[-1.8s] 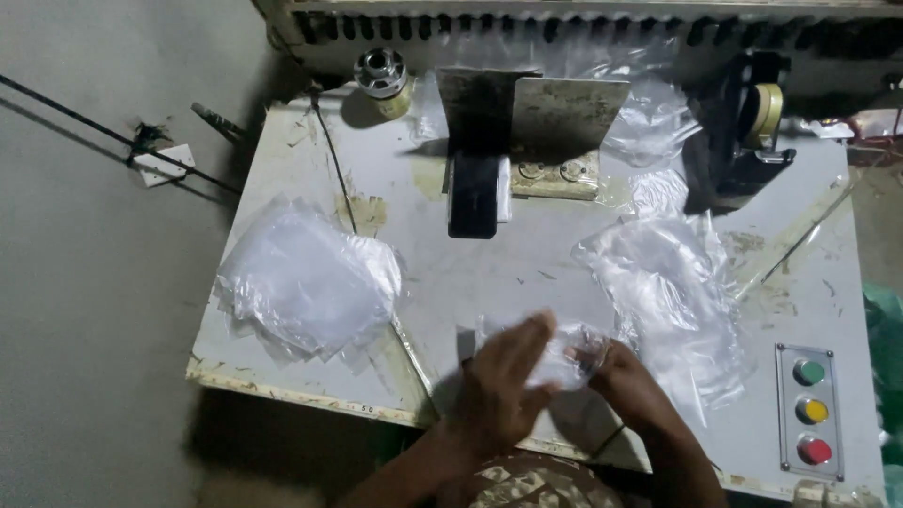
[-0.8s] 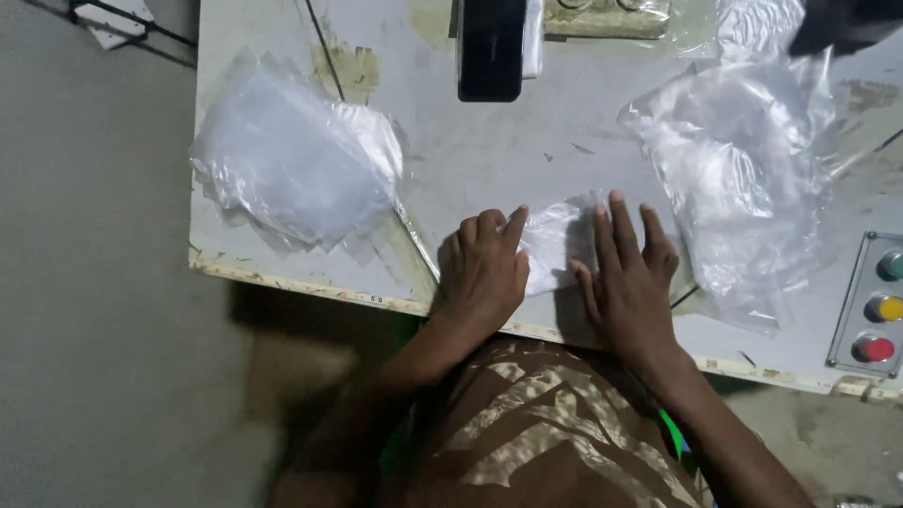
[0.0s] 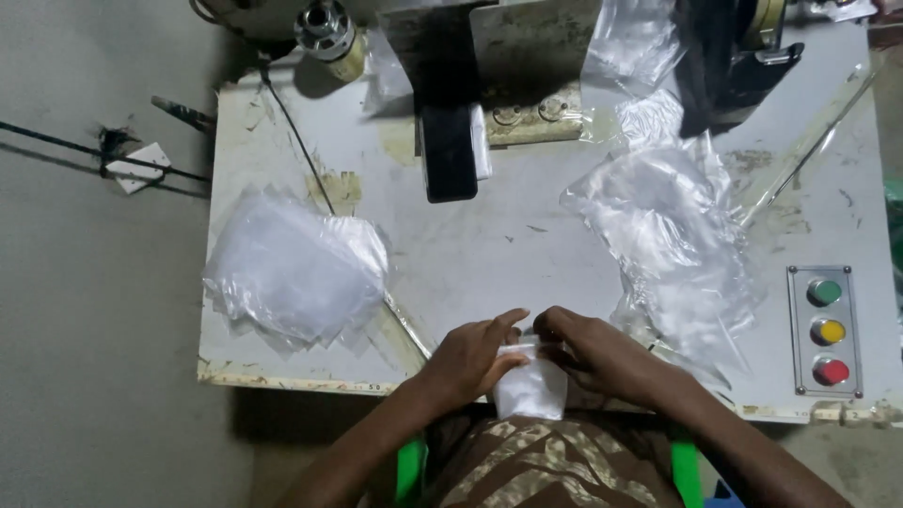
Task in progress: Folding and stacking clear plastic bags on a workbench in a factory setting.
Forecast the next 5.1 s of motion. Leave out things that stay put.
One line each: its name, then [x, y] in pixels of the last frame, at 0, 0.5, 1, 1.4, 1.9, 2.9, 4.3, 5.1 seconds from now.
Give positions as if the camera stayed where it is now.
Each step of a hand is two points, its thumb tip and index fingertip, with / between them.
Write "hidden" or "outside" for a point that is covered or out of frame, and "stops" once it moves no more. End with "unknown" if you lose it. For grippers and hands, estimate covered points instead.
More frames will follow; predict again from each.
folded packet of clear plastic bags: [531, 378] [519, 256] [530, 285] [559, 283] [550, 293] [527, 280] [657, 259] [657, 259]
bunch of clear plastic bags: [666, 251] [666, 251] [666, 251] [666, 251] [668, 244] [677, 243] [537, 393] [547, 294]
left hand: [525, 360]/[524, 323] [486, 280]/[514, 249] [522, 323]/[538, 296] [577, 323]/[578, 307] [581, 306]/[565, 257] [554, 285]/[573, 258] [523, 398]/[513, 385] [343, 320]/[312, 266]
right hand: [543, 357]/[540, 338] [680, 138]/[692, 99] [792, 32]/[772, 51] [604, 290]/[613, 276] [653, 261]/[735, 174] [684, 256]/[695, 227] [575, 388]/[545, 367] [528, 305]/[524, 284]

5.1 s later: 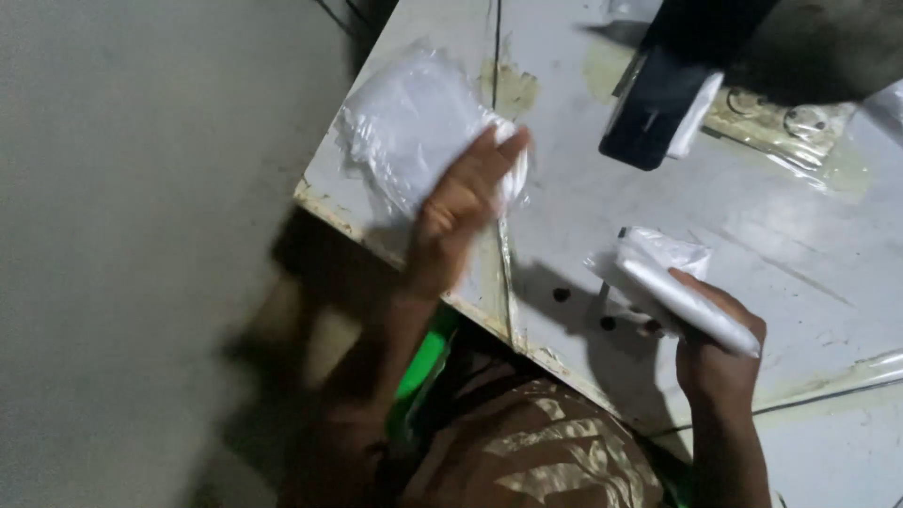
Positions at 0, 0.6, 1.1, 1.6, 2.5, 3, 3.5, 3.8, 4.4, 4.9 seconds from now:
bunch of clear plastic bags: [677, 299] [690, 338] [693, 349] [710, 289] [661, 305] [669, 318] [632, 384] [642, 386] [694, 273] [724, 296]
single clear plastic bag: [420, 130] [474, 160] [690, 290] [712, 284] [668, 307] [676, 319] [639, 386] [651, 389] [706, 277] [738, 299]
left hand: [502, 211]/[503, 139] [536, 231]/[539, 241] [660, 327]/[682, 296] [674, 354]/[704, 360] [650, 329]/[673, 272] [637, 321]/[648, 265] [645, 356]/[655, 346] [654, 356]/[685, 325] [635, 304]/[710, 299] [670, 318]/[728, 324]
right hand: [660, 300]/[668, 278] [690, 354]/[692, 330] [739, 385]/[733, 354] [711, 345]/[694, 331] [627, 332]/[669, 285] [671, 344]/[709, 306] [661, 368]/[659, 354] [674, 364]/[674, 346] outside outside

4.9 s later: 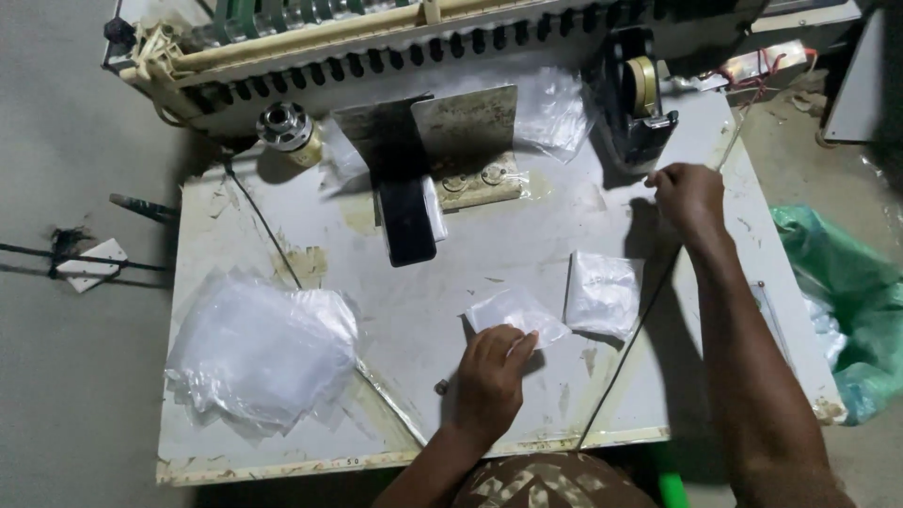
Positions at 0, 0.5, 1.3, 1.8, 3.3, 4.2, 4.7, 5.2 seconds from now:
folded packet of clear plastic bags: [604, 294] [604, 294] [616, 321] [627, 320] hidden hidden hidden hidden
bunch of clear plastic bags: [515, 319] [551, 328] [624, 330] [644, 331] hidden hidden hidden hidden
bunch of clear plastic bags: hidden hidden hidden hidden [335, 150] [335, 150] [370, 99] [315, 124]
bunch of clear plastic bags: hidden hidden hidden hidden [546, 109] [546, 109] [518, 78] [542, 102]
single clear plastic bag: [515, 319] [551, 328] [624, 330] [644, 331] hidden hidden hidden hidden
left hand: [503, 356]/[531, 335] [551, 368]/[575, 344] [613, 329]/[603, 298] [634, 297]/[642, 305] unknown
right hand: [647, 175]/[642, 180] [582, 363]/[598, 352] [611, 350]/[644, 292] [648, 363]/[658, 330] [516, 302]/[505, 284] [577, 125]/[583, 117] [523, 113]/[547, 97] [550, 122]/[564, 111]

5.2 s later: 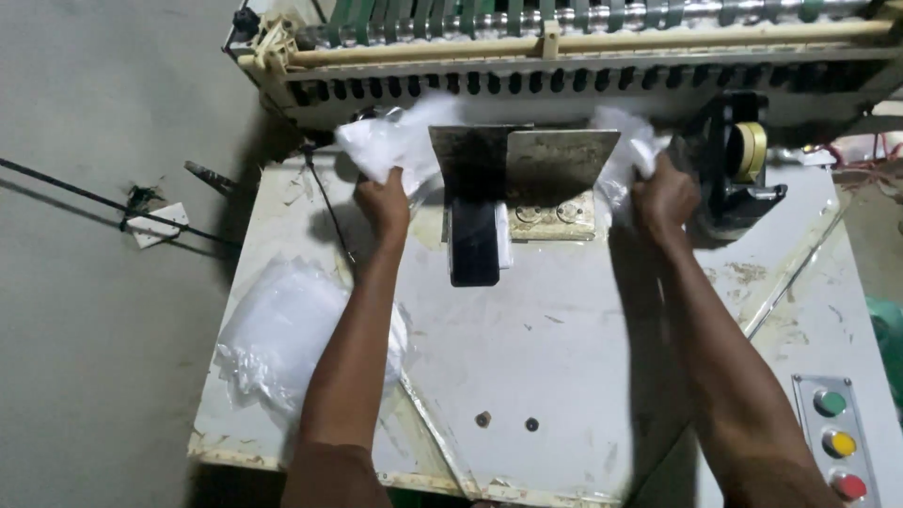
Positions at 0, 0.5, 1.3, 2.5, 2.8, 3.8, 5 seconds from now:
bunch of clear plastic bags: [398, 144] [456, 338] [601, 368] [564, 450] [555, 411] [551, 425] [560, 410]
bunch of clear plastic bags: [625, 158] [668, 332] stops
left hand: [400, 171]/[385, 176] [439, 351]/[418, 333] [571, 436]/[559, 417] [531, 439]/[501, 431] [511, 412]/[509, 405] [472, 422]/[508, 414] [558, 429]/[545, 369]
right hand: [637, 184]/[653, 175] [688, 368]/[765, 310] [559, 454]/[566, 404] [575, 449]/[588, 473] [585, 440]/[622, 479] [568, 433]/[570, 439] [578, 401]/[564, 408]

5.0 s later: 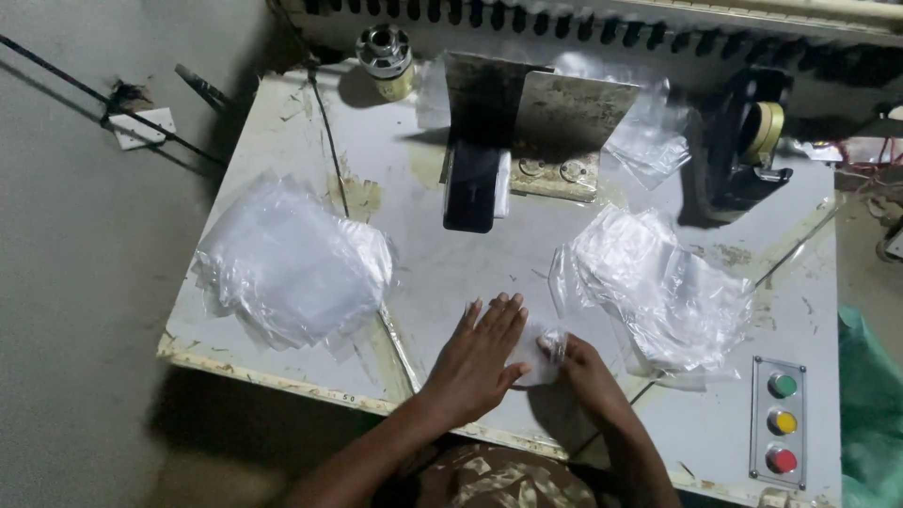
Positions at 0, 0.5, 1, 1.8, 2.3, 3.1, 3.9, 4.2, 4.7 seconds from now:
bunch of clear plastic bags: [533, 353] [535, 346] [539, 359] [536, 423] [565, 326] [540, 332] [597, 346] stops
bunch of clear plastic bags: [652, 294] [652, 294] [652, 294] [652, 294] [652, 294] [652, 294] [652, 294] [652, 294] [640, 277]
left hand: [530, 365]/[527, 310] [520, 363]/[528, 313] [530, 361]/[524, 317] [534, 387]/[532, 379] [525, 328]/[547, 315] [534, 370]/[557, 355] [510, 192]/[469, 158] [509, 171]/[451, 140] [589, 279]/[573, 256]
right hand: [552, 345]/[538, 351] [510, 387]/[520, 330] [553, 368]/[556, 331] [544, 392]/[540, 394] [688, 251]/[701, 226] [743, 225]/[736, 228] [636, 309]/[670, 278] [656, 281]/[684, 255] [649, 295]/[681, 279]

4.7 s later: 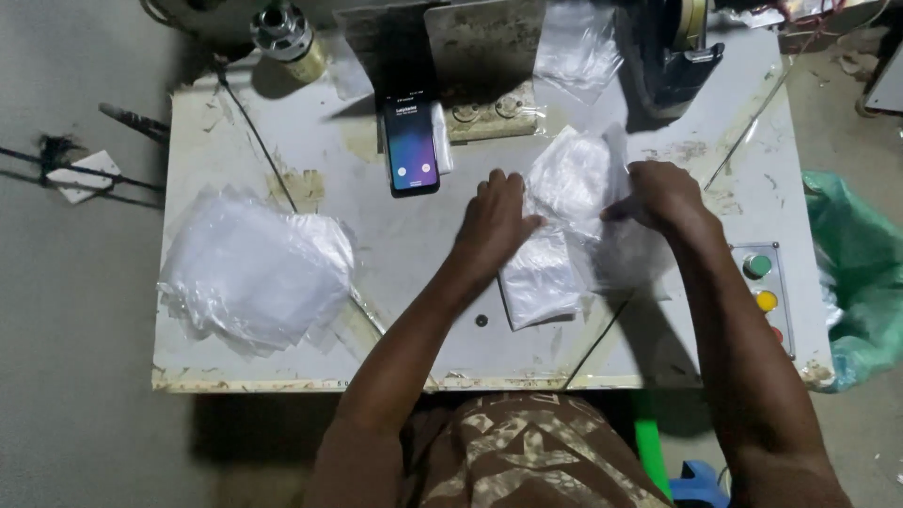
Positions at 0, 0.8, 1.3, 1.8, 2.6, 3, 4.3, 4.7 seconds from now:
bunch of clear plastic bags: [595, 205] [591, 402] [515, 401] [491, 377] [437, 310] [465, 301] [492, 289] [508, 300]
single clear plastic bag: hidden hidden hidden hidden [220, 288] [268, 289] [495, 285] [513, 299]
left hand: [538, 221]/[518, 202] [505, 356]/[530, 344] [478, 408]/[496, 428] [475, 363]/[472, 352] [297, 314]/[275, 305] [345, 309]/[357, 306] [542, 343]/[553, 333] [510, 318]/[489, 270]
right hand: [605, 220]/[635, 195] [580, 355]/[564, 326] [552, 412]/[525, 366] [523, 379]/[504, 354] [474, 320]/[478, 298] [502, 304]/[508, 304] [543, 323]/[530, 323] [542, 297]/[531, 298]

